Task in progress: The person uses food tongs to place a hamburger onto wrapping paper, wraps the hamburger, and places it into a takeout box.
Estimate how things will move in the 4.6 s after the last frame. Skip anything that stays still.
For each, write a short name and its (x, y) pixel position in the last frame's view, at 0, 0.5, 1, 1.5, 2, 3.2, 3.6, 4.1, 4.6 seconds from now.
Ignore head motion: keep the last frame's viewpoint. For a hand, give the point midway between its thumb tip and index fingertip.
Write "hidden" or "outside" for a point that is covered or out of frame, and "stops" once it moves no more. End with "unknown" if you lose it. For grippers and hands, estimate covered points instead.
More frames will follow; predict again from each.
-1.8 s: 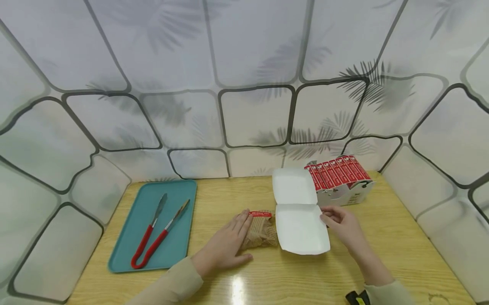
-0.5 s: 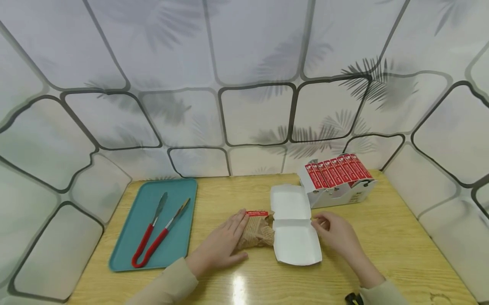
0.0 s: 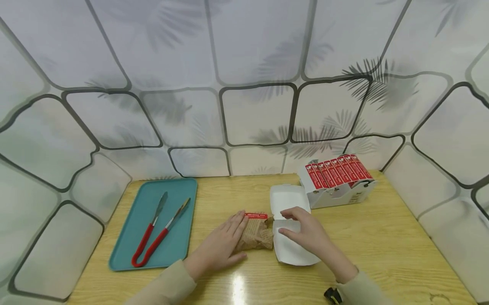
hamburger wrapped in brown paper: (255, 231) (254, 232) (253, 232) (252, 232) (251, 233) (271, 225) (287, 226) (301, 231) (298, 239)
right hand: (280, 221) (260, 230) (259, 230) (259, 229) (258, 230) (277, 223) (294, 225) (306, 229) (305, 236)

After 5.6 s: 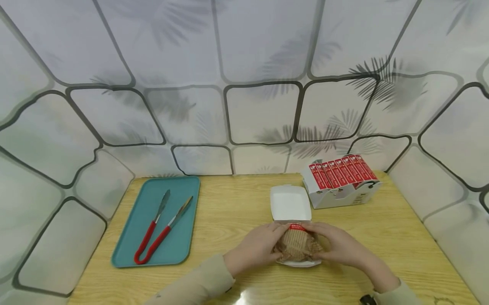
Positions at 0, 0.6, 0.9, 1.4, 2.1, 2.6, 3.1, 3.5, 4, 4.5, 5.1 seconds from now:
hamburger wrapped in brown paper: (297, 243) (296, 242) (296, 243) (293, 244) (289, 244) stops
left hand: (286, 238) (285, 239) (285, 240) (284, 240) (277, 240) (272, 227) (264, 214) (262, 209) stops
right hand: (306, 240) (305, 238) (303, 239) (300, 240) (296, 237) (303, 220) (304, 214) (301, 212) (301, 211) stops

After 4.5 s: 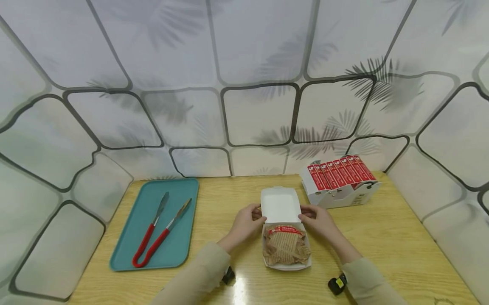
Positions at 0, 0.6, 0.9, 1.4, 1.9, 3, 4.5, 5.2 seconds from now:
white and green clamshell takeout box: (284, 226) (283, 224) (283, 224) (281, 225) (282, 229) (283, 236) (283, 240) (283, 241)
left hand: (263, 212) (261, 209) (260, 207) (259, 206) (259, 208) (264, 224) (266, 248) (276, 249)
right hand: (299, 211) (298, 209) (298, 207) (299, 204) (302, 204) (301, 223) (301, 247) (294, 251)

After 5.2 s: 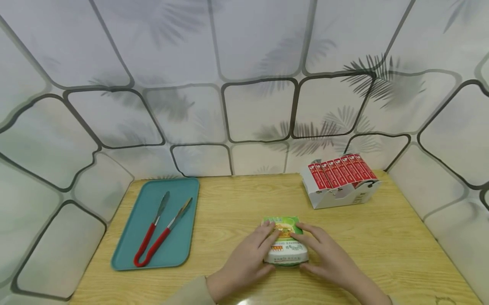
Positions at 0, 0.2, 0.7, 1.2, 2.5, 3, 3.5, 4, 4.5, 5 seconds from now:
white and green clamshell takeout box: (284, 241) (285, 240) (284, 240) (284, 242) (280, 240) (279, 233) stops
left hand: (277, 248) (277, 246) (275, 246) (277, 247) (268, 235) (272, 228) stops
right hand: (295, 250) (294, 250) (293, 253) (294, 254) (292, 234) (289, 224) (282, 223) stops

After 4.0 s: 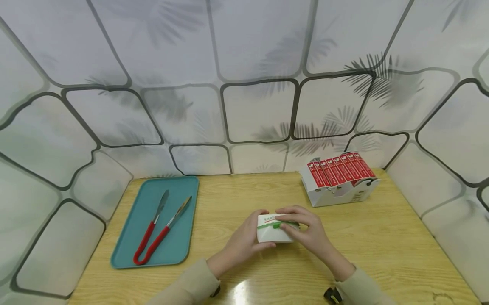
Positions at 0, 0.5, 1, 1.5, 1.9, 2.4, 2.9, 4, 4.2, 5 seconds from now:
right hand: (279, 222) (278, 222) (278, 221) (277, 221) (276, 216) (276, 218) (275, 220) (283, 216) (286, 217) (288, 229)

